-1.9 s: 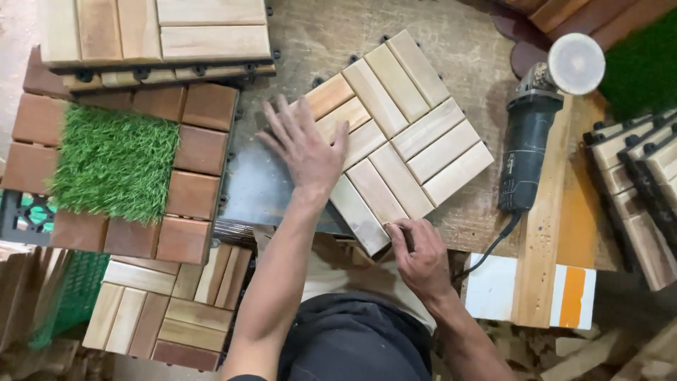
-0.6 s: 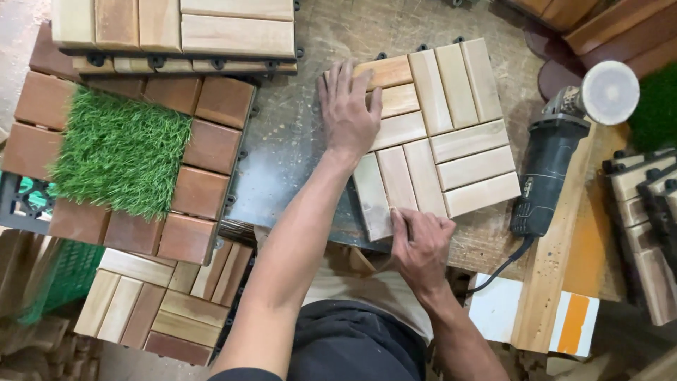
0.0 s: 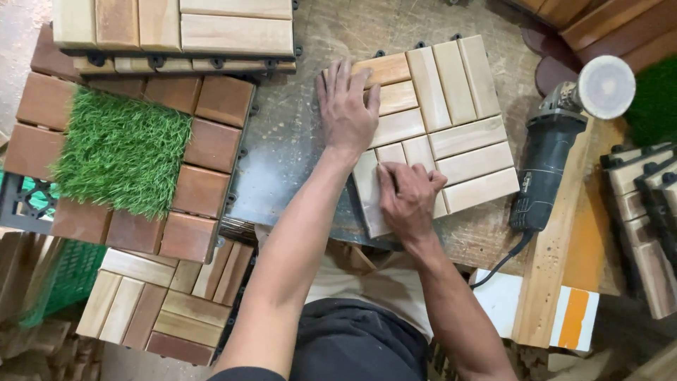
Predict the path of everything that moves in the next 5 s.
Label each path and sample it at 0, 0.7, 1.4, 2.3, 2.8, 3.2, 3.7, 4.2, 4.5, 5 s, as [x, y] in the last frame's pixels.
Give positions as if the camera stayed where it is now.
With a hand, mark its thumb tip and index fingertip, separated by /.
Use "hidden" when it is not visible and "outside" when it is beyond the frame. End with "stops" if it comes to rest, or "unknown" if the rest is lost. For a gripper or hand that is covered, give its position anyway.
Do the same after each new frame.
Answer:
small folded piece of sandpaper: [385, 168] [378, 147] [382, 162] [378, 149] [404, 226] [420, 190] [410, 149] [414, 165] [408, 147] [414, 167]
right hand: [378, 169]/[377, 170] [380, 155]/[376, 150] [381, 167]/[375, 165] [381, 152]/[374, 145] [405, 237]/[404, 224] [417, 194]/[418, 187] [411, 154]/[406, 152] [411, 167]/[407, 166] [407, 152]/[405, 148] [413, 171]/[409, 167]

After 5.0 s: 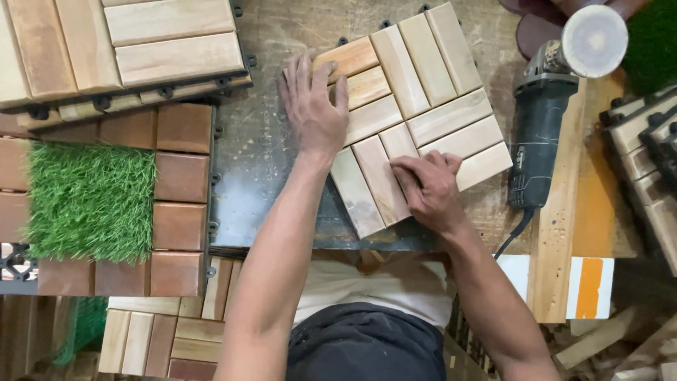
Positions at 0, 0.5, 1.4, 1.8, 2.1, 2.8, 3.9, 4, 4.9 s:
light wooden deck tile with orange slat: [405, 121] [406, 121] [405, 118] [404, 119] [404, 119] [407, 120] [394, 135] [391, 135] [399, 122]
small folded piece of sandpaper: [396, 165] [399, 174] [406, 181] [386, 134] [401, 170] [487, 145] [406, 235] [402, 225] [378, 194]
left hand: [341, 78]/[335, 67] [341, 77]/[336, 68] [340, 75]/[335, 68] [340, 74]/[333, 65] [339, 75]/[335, 68] [342, 78]/[334, 66] [388, 119]/[380, 76] [370, 114]/[347, 73] [359, 90]/[327, 64]
right hand: [396, 170]/[391, 165] [397, 180]/[394, 172] [401, 185]/[404, 182] [386, 132]/[388, 137] [395, 173]/[401, 170] [485, 141]/[494, 145] [407, 241]/[408, 236] [403, 229]/[407, 224] [371, 199]/[379, 197]

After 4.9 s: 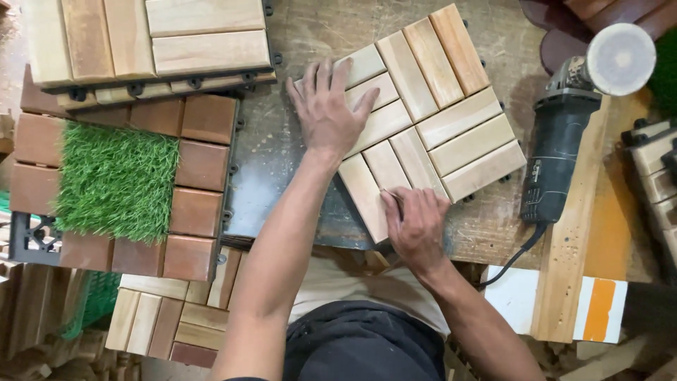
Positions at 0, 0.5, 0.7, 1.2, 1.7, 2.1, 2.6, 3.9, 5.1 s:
light wooden deck tile with orange slat: [415, 125] [415, 124] [414, 124] [416, 123] [415, 123] [415, 124] [415, 121] [415, 121] [417, 141]
small folded piece of sandpaper: [388, 194] [373, 148] [384, 183] [431, 196] [395, 138] [422, 204] [397, 131] [411, 186] [421, 157]
left hand: [377, 91]/[349, 63] [378, 89]/[351, 62] [378, 88]/[351, 61] [379, 86]/[353, 59] [378, 85]/[352, 59] [377, 85]/[353, 60] [376, 82]/[353, 58] [376, 80]/[355, 58] [398, 93]/[372, 73]
right hand: [381, 198]/[389, 197] [363, 148]/[369, 152] [376, 187]/[384, 186] [428, 204]/[431, 193] [392, 140]/[394, 140] [419, 214]/[420, 207] [395, 133]/[395, 134] [404, 191]/[407, 188] [424, 156]/[424, 152]

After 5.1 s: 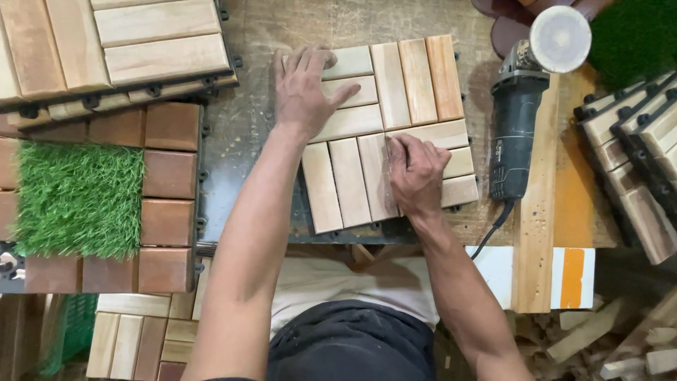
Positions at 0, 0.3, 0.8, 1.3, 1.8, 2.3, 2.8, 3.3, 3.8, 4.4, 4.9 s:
small folded piece of sandpaper: [388, 146] [403, 230] [455, 187] [368, 266] [378, 209] [374, 136] [383, 215] [379, 209] [365, 137] [372, 147] [384, 210]
left hand: [360, 85]/[333, 69] [357, 87]/[333, 69] [358, 175]/[304, 138] [359, 108]/[318, 71] [381, 93]/[359, 47] [351, 88]/[314, 52] stops
right hand: [391, 144]/[391, 141] [404, 231]/[404, 222] [463, 184]/[467, 184] [374, 267]/[372, 264] [384, 206]/[385, 204] [362, 131]/[367, 132] [374, 219]/[381, 213] [379, 211]/[387, 205] [362, 130]/[372, 131] [363, 142]/[372, 143] [380, 215]/[385, 207]

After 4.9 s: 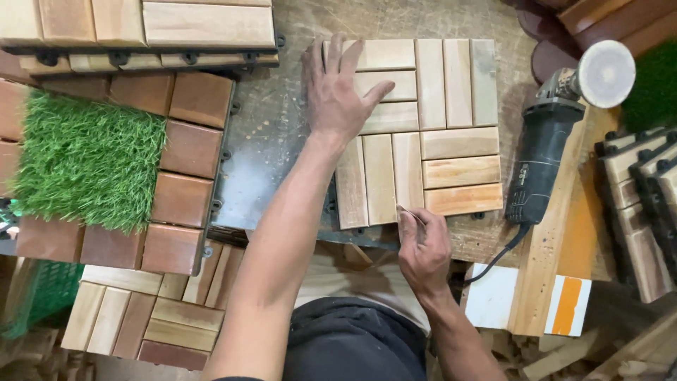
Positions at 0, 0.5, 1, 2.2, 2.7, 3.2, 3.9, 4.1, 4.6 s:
small folded piece of sandpaper: [408, 215] [403, 139] [409, 228] [373, 142] [376, 200] [375, 178] [488, 217] [496, 209] [488, 219]
left hand: [392, 83]/[360, 43] [391, 82]/[360, 41] [388, 80]/[356, 40] [393, 81]/[362, 42] [388, 80]/[360, 42] [390, 79]/[363, 42] [397, 101]/[369, 58] [443, 218]/[434, 159] [372, 132]/[332, 86]
right hand: [405, 220]/[409, 213] [399, 133]/[403, 136] [407, 232]/[412, 228] [368, 139]/[368, 141] [373, 199]/[381, 204] [366, 177]/[378, 185] [512, 220]/[518, 211] [501, 218]/[533, 202] [451, 119]/[495, 101]

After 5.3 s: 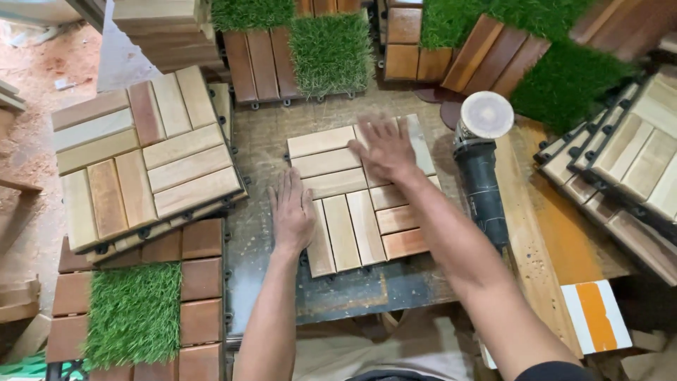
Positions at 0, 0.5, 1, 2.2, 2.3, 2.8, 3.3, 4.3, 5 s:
light wooden deck tile with orange slat: [368, 189] [368, 189] [370, 188] [361, 178] [357, 180] [358, 165] [358, 172] [479, 203] outside
left hand: [309, 191]/[296, 171] [303, 188]/[279, 169] [299, 188]/[283, 166] [304, 253]/[283, 227] [300, 248]/[283, 227] [254, 208]/[275, 203] [276, 211]/[285, 216] [397, 241]/[380, 223] [664, 165]/[621, 159]
right hand: [348, 146]/[358, 117] [300, 185]/[313, 152] [392, 249]/[418, 213] [442, 232]/[446, 198] [436, 229]/[438, 201] [475, 193]/[460, 175] [454, 189]/[442, 189] [583, 268]/[561, 277] outside

